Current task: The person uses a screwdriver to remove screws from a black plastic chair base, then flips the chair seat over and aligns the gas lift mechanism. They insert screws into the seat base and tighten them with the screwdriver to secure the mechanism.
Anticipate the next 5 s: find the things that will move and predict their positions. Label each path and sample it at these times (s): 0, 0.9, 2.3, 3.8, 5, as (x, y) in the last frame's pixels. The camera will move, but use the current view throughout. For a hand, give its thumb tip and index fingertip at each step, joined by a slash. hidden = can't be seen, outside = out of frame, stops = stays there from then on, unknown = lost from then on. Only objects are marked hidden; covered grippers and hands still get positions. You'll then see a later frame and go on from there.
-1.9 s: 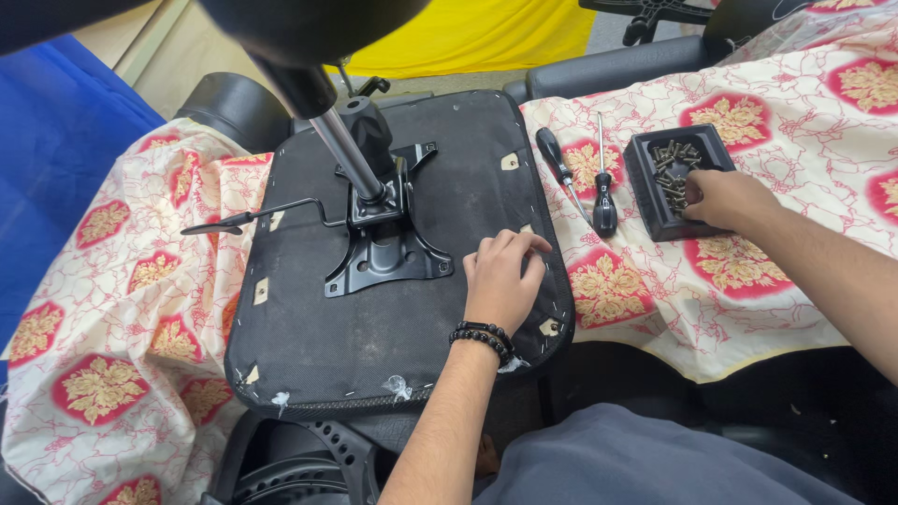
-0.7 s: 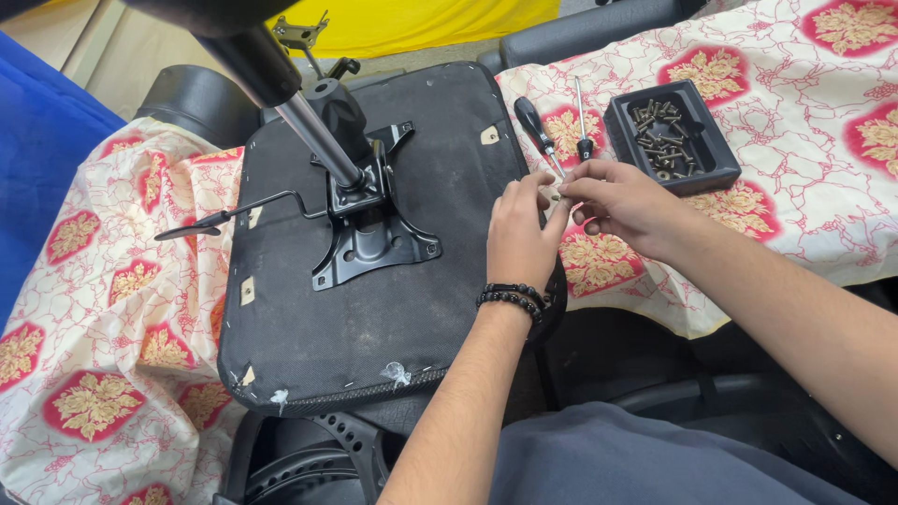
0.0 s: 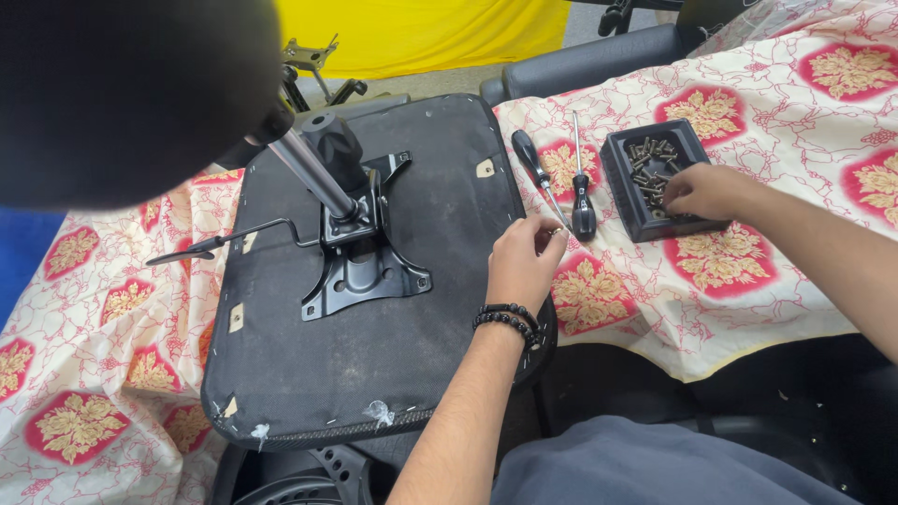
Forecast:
small metal screw: (557, 231) (567, 226) (388, 283) hidden hidden
left hand: (563, 233)/(558, 230) (578, 231)/(575, 225) (388, 287)/(394, 274) (414, 292)/(407, 281) (413, 288)/(410, 275)
right hand: (667, 211)/(663, 203) (657, 201)/(667, 190) (428, 280)/(436, 273) (419, 274)/(424, 274) (417, 284)/(420, 273)

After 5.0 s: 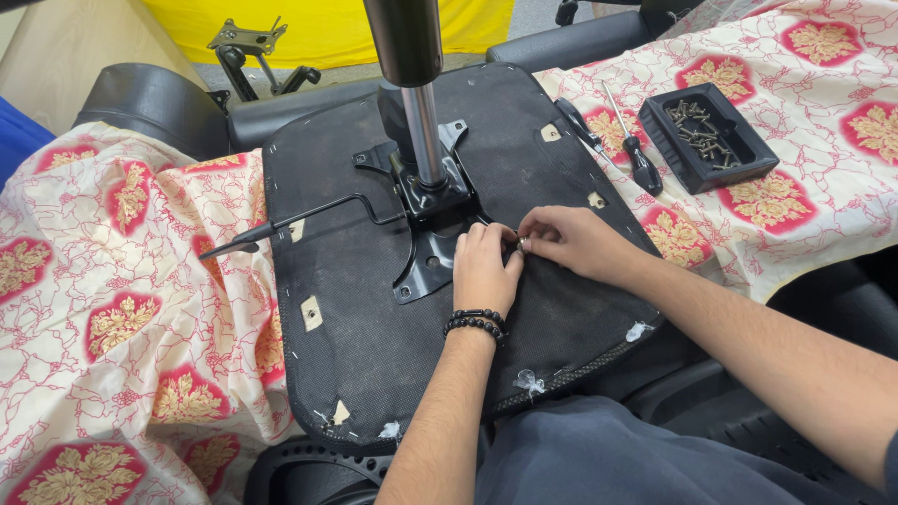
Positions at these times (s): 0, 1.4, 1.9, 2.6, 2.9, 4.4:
left hand: (518, 253)/(511, 240) (520, 235)/(516, 239) (510, 232)/(506, 223) (523, 252)/(514, 244) stops

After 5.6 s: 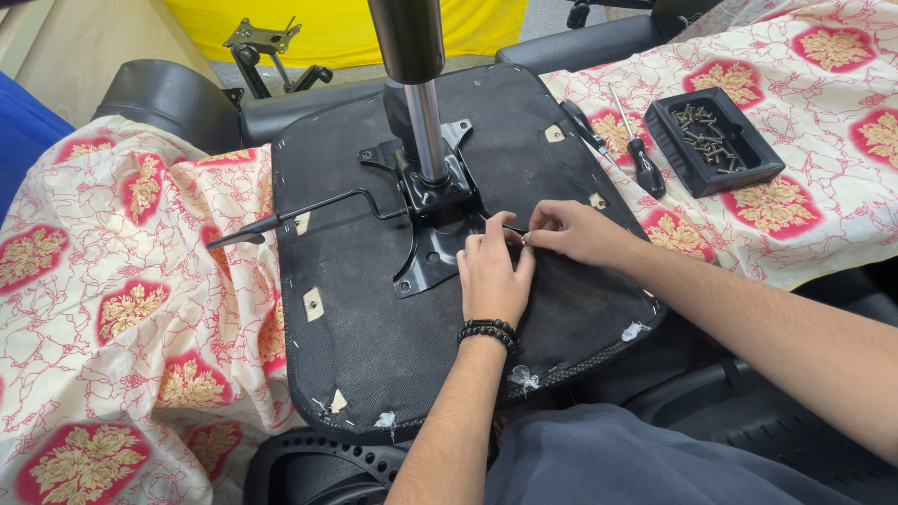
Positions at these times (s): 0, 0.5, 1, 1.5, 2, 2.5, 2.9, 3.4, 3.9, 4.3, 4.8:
black-handled screwdriver: (636, 147) (636, 147) (636, 147) (636, 147) (636, 147) (636, 147) (638, 148) (640, 141) (643, 132) (663, 154) (670, 127)
left hand: (529, 248)/(512, 218) (526, 246)/(514, 210) (534, 248)/(513, 213) (530, 248)/(512, 211) (529, 246)/(523, 216) (529, 242)/(513, 215) (538, 243)/(517, 215) (544, 244)/(532, 212) (534, 236)/(528, 211) stops
right hand: (528, 238)/(534, 238) (528, 236)/(535, 240) (526, 238)/(532, 238) (530, 236)/(532, 241) (550, 222)/(548, 224) (650, 184)/(675, 173) (637, 185)/(654, 183) (621, 177)/(616, 159) (637, 178)/(641, 144) (654, 144)/(636, 157) (645, 154)/(641, 119)

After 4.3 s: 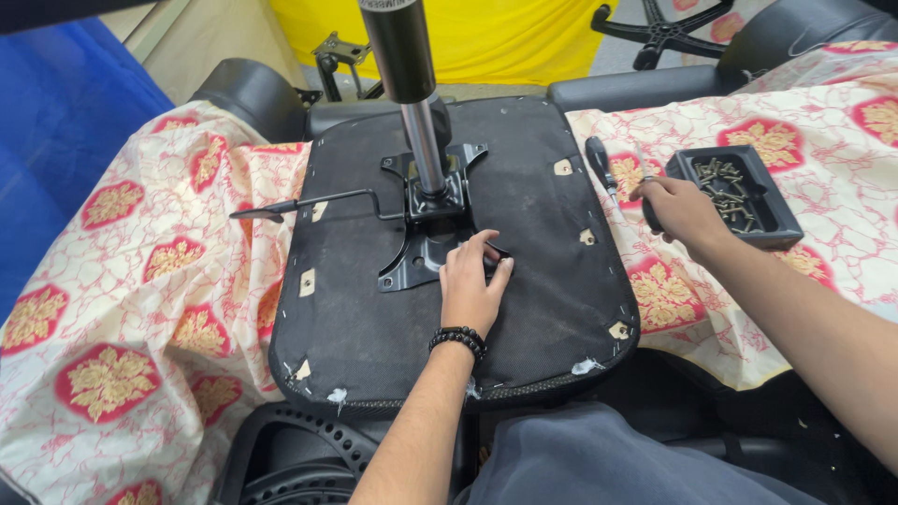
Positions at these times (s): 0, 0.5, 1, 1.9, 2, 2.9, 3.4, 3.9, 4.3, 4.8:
black-handled screwdriver: (650, 201) (586, 173) (531, 172) (486, 164) (478, 164) (476, 155) (495, 143) (497, 141) (503, 142) (523, 139)
left hand: (508, 263)/(497, 238) (503, 267)/(495, 237) (497, 274)/(490, 240) (495, 270)/(491, 244) (495, 269)/(496, 251) (499, 269)/(496, 258) (496, 268)/(496, 257) (499, 270)/(495, 261) (497, 271)/(495, 259) (499, 269)/(494, 247)
right hand: (648, 191)/(633, 201) (582, 194)/(587, 161) (557, 146)/(581, 120) (522, 154)/(528, 131) (517, 156)/(517, 127) (508, 157)/(498, 125) (526, 144)/(514, 108) (522, 142)/(515, 106) (527, 141)/(522, 102) (536, 160)/(547, 106)

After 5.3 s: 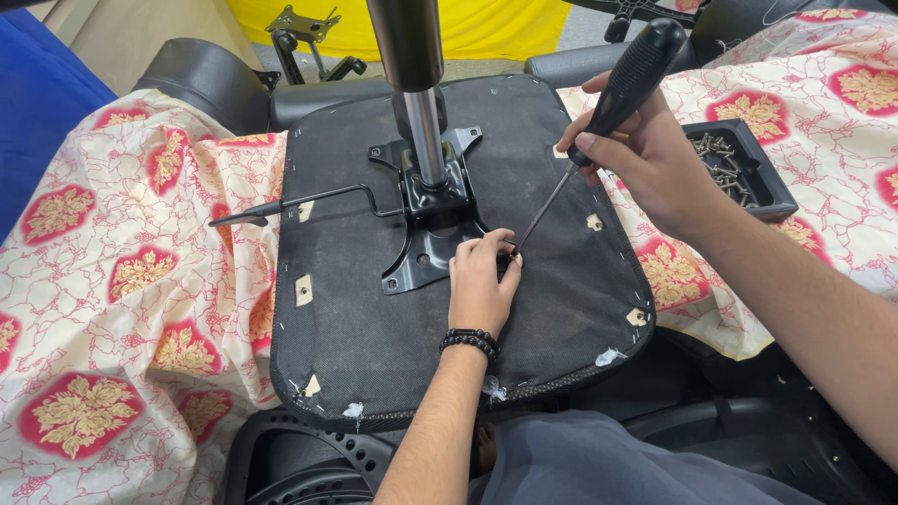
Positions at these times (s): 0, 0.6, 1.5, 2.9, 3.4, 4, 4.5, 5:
black-handled screwdriver: (591, 137) (545, 148) (549, 141) (544, 138) (549, 137) (557, 138) (543, 142) (532, 140)
left hand: (517, 260)/(511, 239) (524, 254)/(517, 241) (526, 255)/(515, 238) (527, 246)/(517, 241) (527, 245)/(516, 239) (531, 237)/(518, 240) stops
right hand: (584, 142)/(588, 90) (536, 164)/(530, 131) (531, 154)/(532, 134) (538, 158)/(529, 129) (532, 158)/(540, 120) (536, 163)/(541, 116) (555, 163)/(537, 125) (532, 159)/(518, 131)

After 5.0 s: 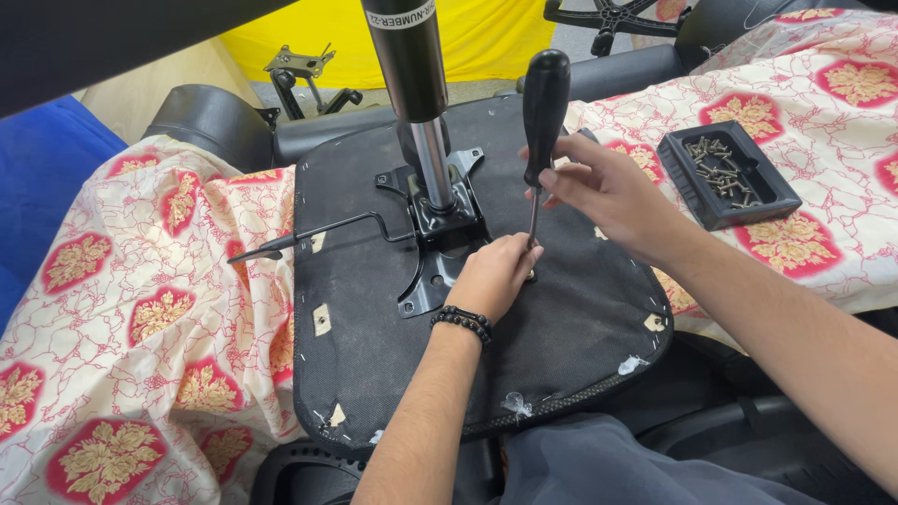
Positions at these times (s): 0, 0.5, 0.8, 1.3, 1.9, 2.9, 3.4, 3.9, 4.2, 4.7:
black-handled screwdriver: (539, 161) (548, 160) (544, 165) (558, 161) (557, 173) (559, 167) stops
right hand: (540, 180)/(524, 154) (536, 182)/(536, 141) (546, 182)/(530, 156) (546, 180)/(541, 151) (529, 190)/(552, 143) (559, 189)/(544, 155) (570, 175)/(554, 150) (559, 175)/(552, 145) (564, 171)/(539, 150) (562, 178)/(539, 150)

